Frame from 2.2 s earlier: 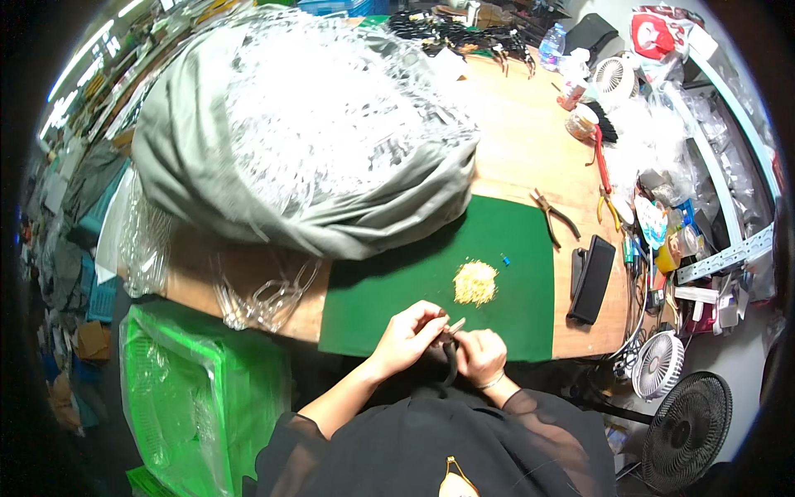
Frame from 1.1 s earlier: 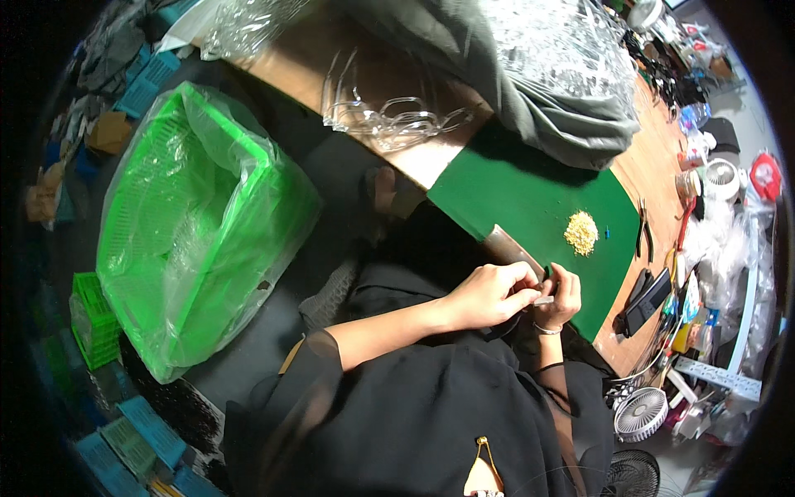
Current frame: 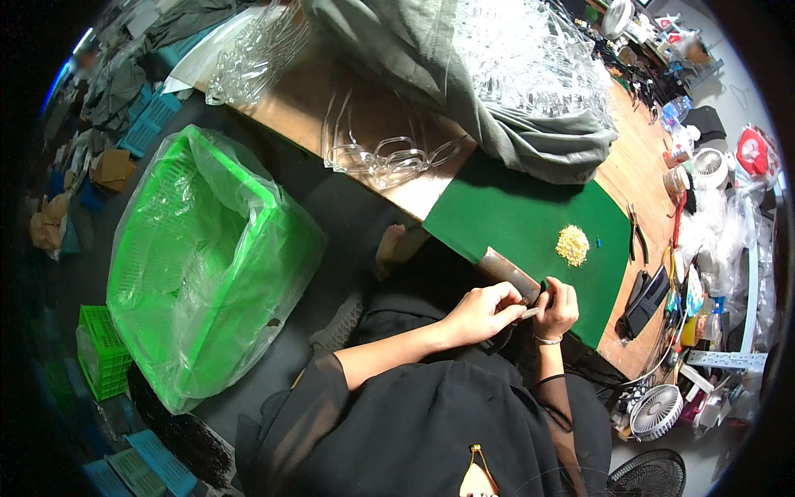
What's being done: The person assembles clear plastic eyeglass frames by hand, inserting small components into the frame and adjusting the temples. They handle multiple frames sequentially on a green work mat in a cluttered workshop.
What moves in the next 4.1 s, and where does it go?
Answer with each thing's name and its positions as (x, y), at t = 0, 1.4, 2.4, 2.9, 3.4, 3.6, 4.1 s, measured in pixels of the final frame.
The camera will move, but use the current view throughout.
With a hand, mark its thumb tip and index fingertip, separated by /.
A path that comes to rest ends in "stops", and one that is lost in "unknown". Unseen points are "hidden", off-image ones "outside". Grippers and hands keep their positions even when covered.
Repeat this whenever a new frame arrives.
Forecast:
black-handled pliers with padded jaws: (515, 321) (510, 321) (509, 317) (514, 316) (509, 322) (504, 314) (529, 275)
left hand: (519, 308)/(516, 302) (514, 308)/(512, 306) (513, 303)/(511, 302) (516, 301)/(515, 300) (512, 308)/(511, 307) (506, 302)/(507, 299) (523, 252)/(527, 258)

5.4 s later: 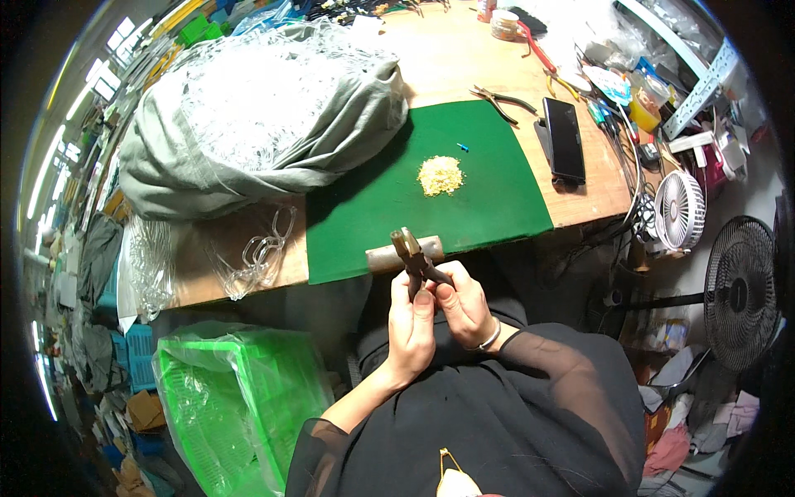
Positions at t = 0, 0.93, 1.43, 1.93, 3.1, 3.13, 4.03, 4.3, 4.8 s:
black-handled pliers with padded jaws: (416, 262) (402, 260) (426, 240) (449, 223) (473, 225) (477, 224) (472, 221) (466, 226) (473, 202)
clear plastic eyeglass frame: hidden hidden hidden hidden hidden hidden (353, 175) (335, 203) (361, 224)
left hand: (425, 290)/(426, 267) (410, 308)/(406, 262) (426, 310)/(425, 259) (437, 303)/(448, 261) (319, 176)/(319, 170) (292, 156)/(290, 152) (365, 221)/(347, 199) (364, 244)/(340, 216) (419, 269)/(374, 209)
right hand: (436, 289)/(428, 274) (407, 307)/(412, 260) (415, 284)/(425, 250) (478, 240)/(449, 248) (455, 231)/(460, 222) (455, 231)/(461, 222) (485, 232)/(468, 211) (482, 228)/(463, 197) (476, 209)/(472, 200)

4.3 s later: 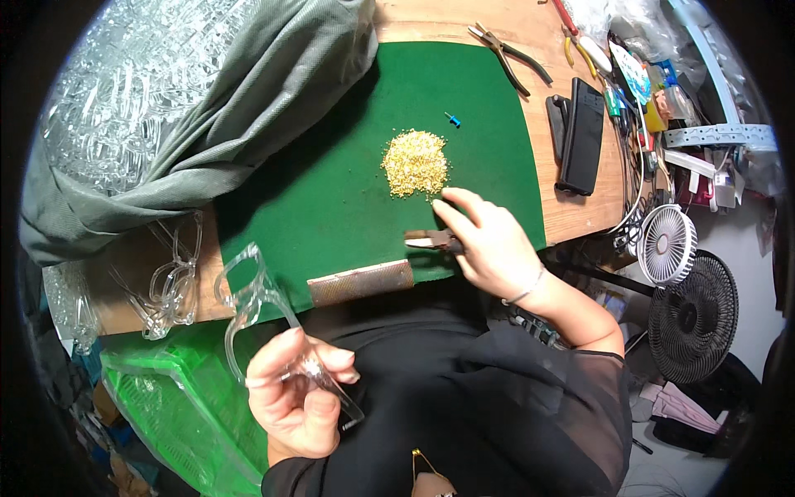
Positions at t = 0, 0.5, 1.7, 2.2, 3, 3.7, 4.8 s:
black-handled pliers with padded jaws: (445, 241) (455, 200) (506, 329) (505, 345) (511, 310) (483, 345) (488, 330)
clear plastic eyeglass frame: (258, 296) (302, 285) (363, 292) (369, 301) (372, 301) (383, 304) (373, 293)
left hand: (333, 396)/(273, 311) (399, 358)/(322, 261) (445, 371)/(412, 275) (448, 383)/(425, 289) (442, 391)/(418, 291) (448, 384)/(422, 292) (455, 385)/(450, 312)
right hand: (463, 241)/(446, 201) (457, 210)/(453, 198) (441, 347)/(444, 326) (446, 362)/(447, 341) (468, 335)/(462, 324) (467, 376)/(473, 359) (485, 332)/(473, 315)

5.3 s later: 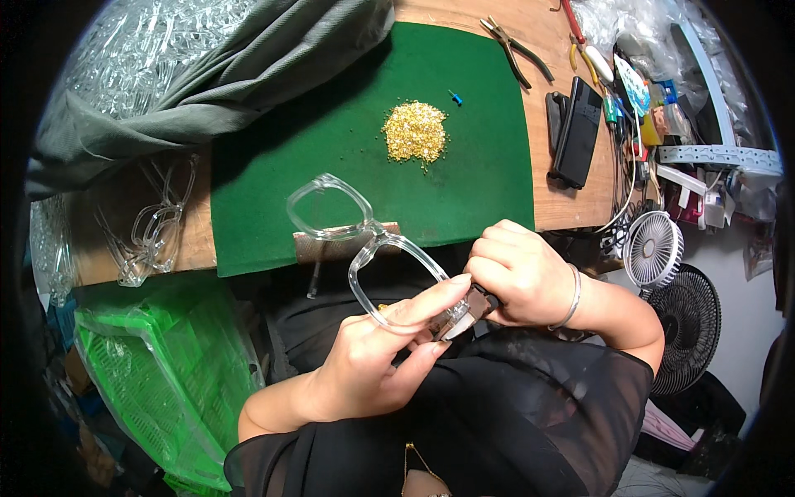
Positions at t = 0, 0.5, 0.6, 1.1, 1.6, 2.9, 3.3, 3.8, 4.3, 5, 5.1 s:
black-handled pliers with padded jaws: (477, 303) (466, 252) (463, 251) (429, 220) (458, 175) (500, 308) (495, 314) (504, 300) (503, 301) (498, 295) (497, 294)
clear plastic eyeglass frame: (376, 232) (331, 231) (294, 225) (271, 211) (326, 169) (359, 226) (364, 240) (356, 236) stops
left hand: (438, 339)/(457, 275) (414, 336)/(395, 238) (388, 320)/(346, 224) (374, 315)/(326, 226) (380, 286)/(352, 239) (428, 326)/(409, 237) (428, 346)/(415, 241) (436, 352)/(414, 240) stops
right hand: (478, 297)/(480, 280) (473, 262)/(456, 232) (469, 258)/(453, 226) (448, 217)/(434, 179) (458, 190)/(454, 174) (437, 303)/(442, 282) (439, 310)/(436, 287) (433, 306)/(437, 286) stops

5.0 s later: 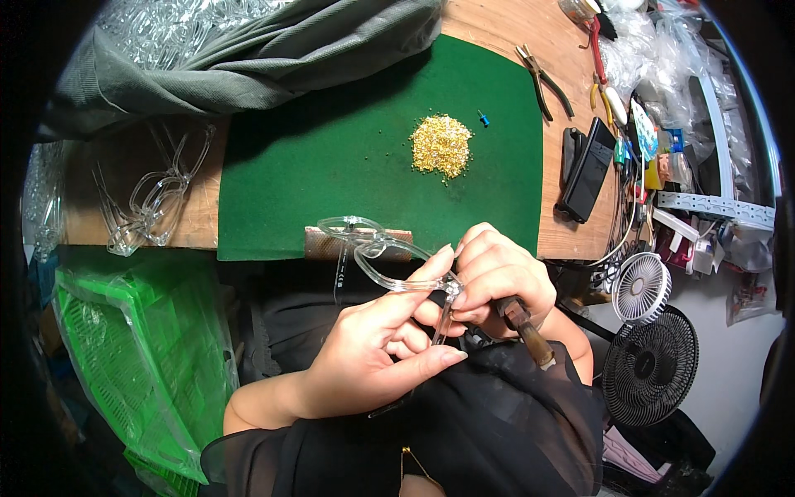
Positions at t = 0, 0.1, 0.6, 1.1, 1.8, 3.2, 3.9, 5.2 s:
black-handled pliers with padded jaws: (514, 314) (513, 313) (512, 324) (488, 306) (461, 323) (455, 311) (442, 237) (505, 298)
clear plastic eyeglass frame: (380, 240) (380, 238) (382, 239) (390, 241) (388, 237) (383, 236) (379, 225) (411, 188)
left hand: (443, 363)/(433, 252) (443, 361)/(433, 254) (444, 362)/(433, 252) (436, 361)/(439, 279) (422, 355)/(448, 291) (429, 350)/(440, 285) (407, 373)/(405, 269) (438, 302)/(376, 196)
right hand: (444, 319)/(458, 301) (444, 322)/(457, 302) (447, 325)/(456, 304) (475, 301)/(479, 291) (461, 320)/(464, 302) (446, 326)/(452, 296) (454, 246)/(450, 202) (440, 303)/(454, 287)

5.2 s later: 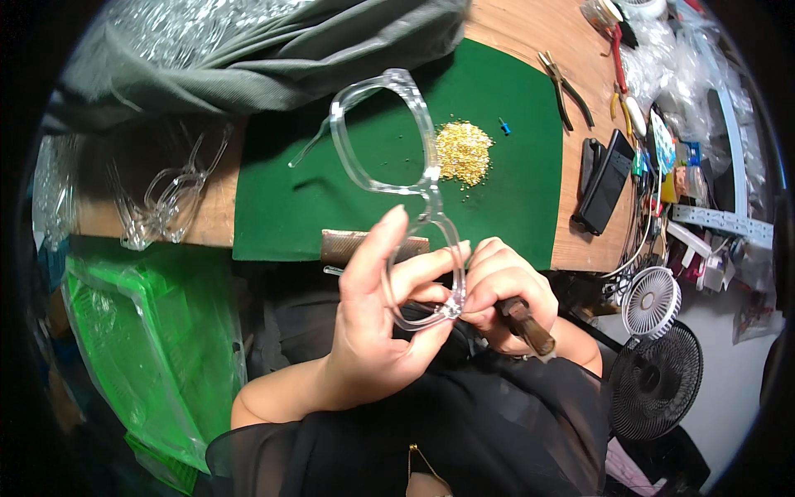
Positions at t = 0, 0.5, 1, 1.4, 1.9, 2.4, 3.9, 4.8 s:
black-handled pliers with padded jaws: (517, 314) (525, 331) (522, 328) (524, 341) (525, 336) (522, 339) (513, 292) (485, 332)
clear plastic eyeglass frame: (431, 201) (444, 214) (448, 233) (448, 223) (450, 227) (451, 225) (438, 224) (440, 225)
left hand: (451, 314)/(396, 210) (456, 330)/(401, 220) (455, 328)/(410, 242) (456, 336)/(399, 221) (454, 335)/(404, 234) (459, 339)/(402, 228) (457, 337)/(400, 219) (448, 342)/(392, 221)
right hand: (453, 316)/(468, 301) (459, 330)/(474, 315) (458, 337)/(472, 317) (459, 345)/(472, 329) (459, 345)/(475, 327) (461, 347)/(473, 329) (461, 325)/(468, 311) (472, 362)/(477, 339)

